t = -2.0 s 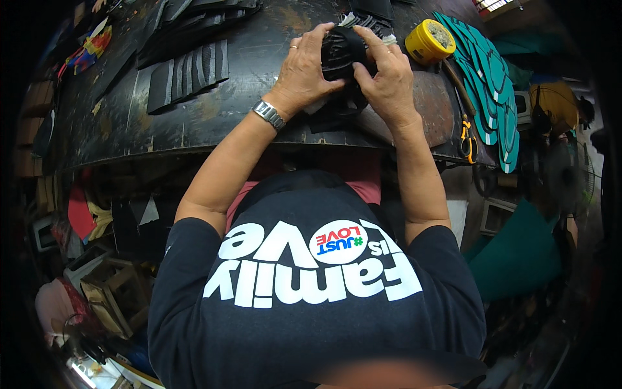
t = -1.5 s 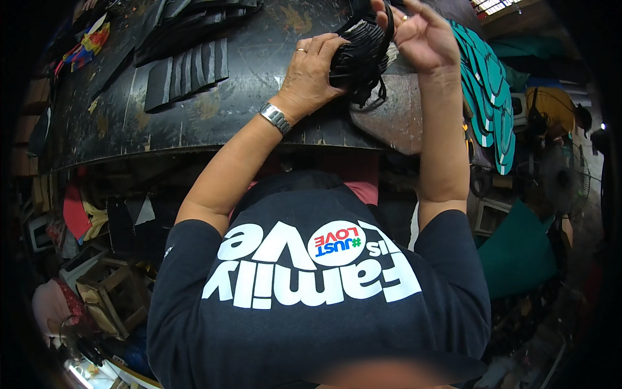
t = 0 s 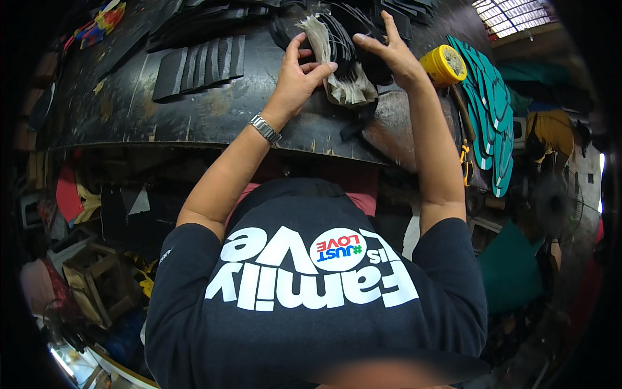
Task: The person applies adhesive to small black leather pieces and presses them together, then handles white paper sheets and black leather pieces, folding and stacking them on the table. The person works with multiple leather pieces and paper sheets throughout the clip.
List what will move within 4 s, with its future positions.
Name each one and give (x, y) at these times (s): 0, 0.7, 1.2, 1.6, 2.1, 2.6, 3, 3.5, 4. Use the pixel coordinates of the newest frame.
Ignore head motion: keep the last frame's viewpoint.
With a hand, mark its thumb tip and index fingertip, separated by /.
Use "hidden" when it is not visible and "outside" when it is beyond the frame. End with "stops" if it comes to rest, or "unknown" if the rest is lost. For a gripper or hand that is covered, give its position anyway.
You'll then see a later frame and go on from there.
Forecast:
stack of black leather pieces: (362, 41) (353, 23) (378, 25) stops
stack of white sheets: (335, 73) (352, 65) (357, 60) (352, 56) (355, 61) (353, 76) (355, 70) (355, 61) (355, 61)
white sheet: hidden hidden hidden hidden (367, 58) (373, 56) (401, 85) (331, 127) (288, 123)
left hand: (334, 66)/(305, 34) (333, 71)/(332, 49) (345, 110)/(356, 83) (345, 109)/(354, 86) (343, 80)/(346, 69) (347, 64)/(363, 35) (352, 66)/(366, 37) (314, 87)/(319, 79) (266, 79)/(272, 79)
right hand: (352, 45)/(380, 13) (366, 46)/outside (398, 37)/(410, 13) (380, 49)/(386, 21) (377, 61)/(385, 35) (391, 72)/(403, 49) (419, 83)/(427, 54) (362, 118)/(361, 71) (348, 134)/(346, 89)

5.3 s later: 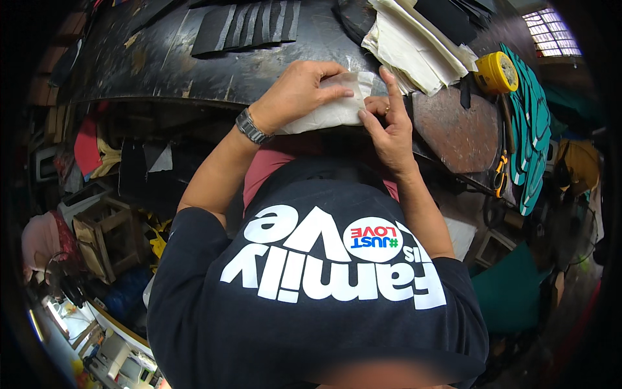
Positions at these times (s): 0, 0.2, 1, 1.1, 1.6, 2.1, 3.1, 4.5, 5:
white sheet: (330, 109) (332, 103) (331, 104) (333, 104) (335, 99) (336, 99) (335, 90) (328, 73) (327, 72)
left hand: (346, 96)/(343, 75) (335, 99)/(331, 80) (334, 99)/(341, 82) (334, 94)/(342, 83) (337, 87)/(344, 81) (340, 88)/(343, 76) (345, 113)/(340, 70) (337, 95)/(341, 49) (341, 88)/(345, 63)
right hand: (362, 116)/(382, 71) (364, 108)/(380, 68) (360, 106)/(371, 67) (361, 107)/(373, 67) (363, 108)/(377, 68) (361, 110)/(372, 70) (364, 112)/(373, 76) (369, 113)/(364, 78) (359, 62)/(367, 21)

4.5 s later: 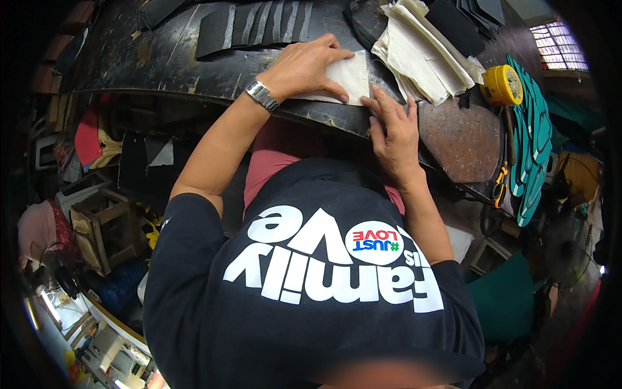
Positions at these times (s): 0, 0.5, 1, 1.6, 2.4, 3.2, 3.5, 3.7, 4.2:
white sheet: (338, 78) (338, 77) (322, 75) (322, 75) (322, 75) (322, 75) (322, 75) (322, 75) (334, 79)
black leather piece: hidden hidden (296, 25) (340, 39) (376, 109) (366, 108) (362, 112) (361, 121) (402, 111)
left hand: (343, 100)/(350, 53) (348, 93)/(354, 68) (285, 50)/(284, 37) (293, 35)/(306, 38) (359, 79)/(362, 72) (357, 100)/(359, 89) (353, 99)/(357, 91) (358, 104)/(359, 92) (324, 89)/(315, 59)
right hand: (375, 119)/(372, 85) (368, 68)/(378, 27) (305, 39)/(293, 1) (389, 63)/(389, 29) (383, 118)/(414, 73) (374, 116)/(404, 78) (368, 115)/(405, 74) (361, 125)/(387, 77) (401, 111)/(431, 76)

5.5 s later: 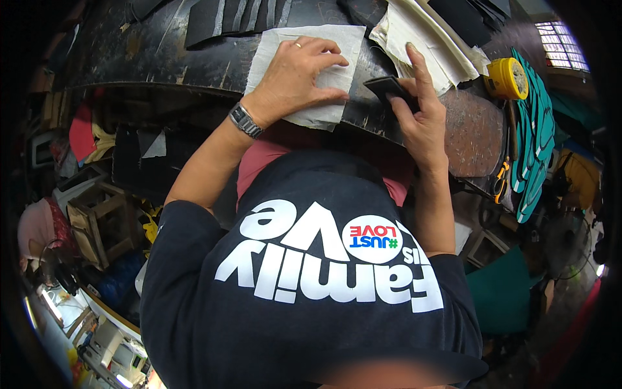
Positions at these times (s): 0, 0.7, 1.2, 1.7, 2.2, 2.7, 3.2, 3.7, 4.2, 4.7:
black leather piece: (389, 92) (368, 81) (363, 82) (366, 85) (363, 87) stops
left hand: (337, 92)/(343, 60) (340, 100)/(343, 60) (341, 98)/(343, 60) (341, 102)/(344, 75) (333, 102)/(347, 80) (336, 105)/(346, 80) (337, 112)/(345, 76) (332, 114)/(345, 76) (328, 119)/(335, 97) (323, 128)/(341, 106)
right hand: (392, 99)/(409, 48) (378, 87)/(371, 43) (373, 84)/(355, 46) (361, 95)/(360, 39) (368, 62)/(383, 22) (361, 61)/(369, 18) (356, 91)/(363, 49) (353, 92)/(356, 48) (347, 98)/(357, 48) (349, 75)/(373, 30)

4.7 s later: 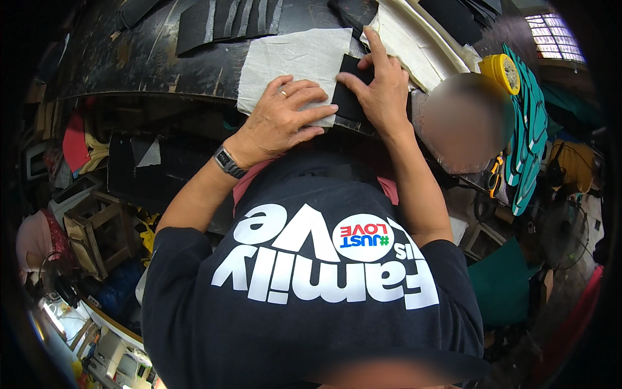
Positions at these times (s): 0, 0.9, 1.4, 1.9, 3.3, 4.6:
stack of white sheets: (423, 45) (423, 45) (423, 45) (423, 45) (426, 49) (434, 53)
white sheet: (294, 74) (301, 83) (329, 46) (344, 19) (309, 5) (309, 5)
black leather piece: (354, 91) (357, 89) (385, 54) (405, 16) (376, 1) (376, 1)
white sheet: hidden hidden hidden hidden (412, 36) (491, 96)
white sheet: hidden hidden hidden hidden (417, 37) (496, 94)
left hand: (317, 131)/(335, 108) (322, 51)/(328, 29) (337, 11)/outside (319, 27)/outside (402, 59)/(395, 42) (400, 40)/(401, 27)
right hand: (342, 77)/(365, 31) (361, 92)/(372, 51) (393, 56)/(431, 17) (420, 13)/outside (424, 47)/(425, 27) (530, 96)/(543, 82)

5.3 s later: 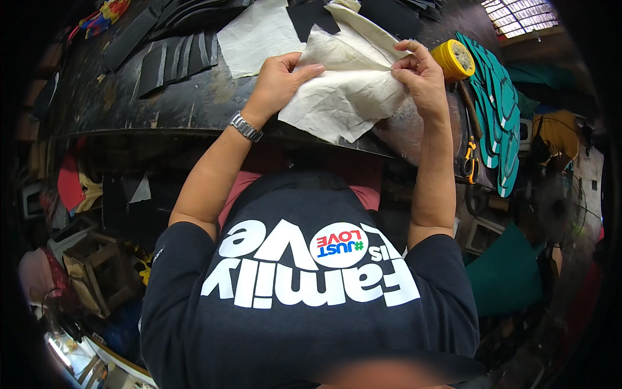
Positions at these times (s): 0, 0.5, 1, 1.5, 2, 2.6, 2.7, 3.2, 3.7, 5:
white sheet: (332, 101) (283, 102) (279, 108) (277, 114) (275, 113) (261, 105) (252, 79) (277, 118) (278, 120) (285, 115)
white sheet: (358, 64) (399, 75) (378, 85) (362, 85) (368, 35) (377, 51) stops
left hand: (322, 68)/(320, 67) (256, 73)/(258, 71) (258, 78)/(257, 74) (252, 85)/(252, 80) (248, 85)/(248, 79) (243, 87)/(239, 76) (245, 112)/(241, 92) (295, 163)/(309, 151) (300, 164)/(308, 153) (298, 90)/(300, 73)
right hand: (397, 71)/(395, 47) (440, 70)/(444, 53) (326, 80)/(332, 38) (376, 73)/(391, 37) (351, 39)/outside (291, 84)/(292, 44) (293, 80)/(294, 37) (342, 117)/(337, 73) (343, 136)/(327, 90) (320, 117)/(326, 79)

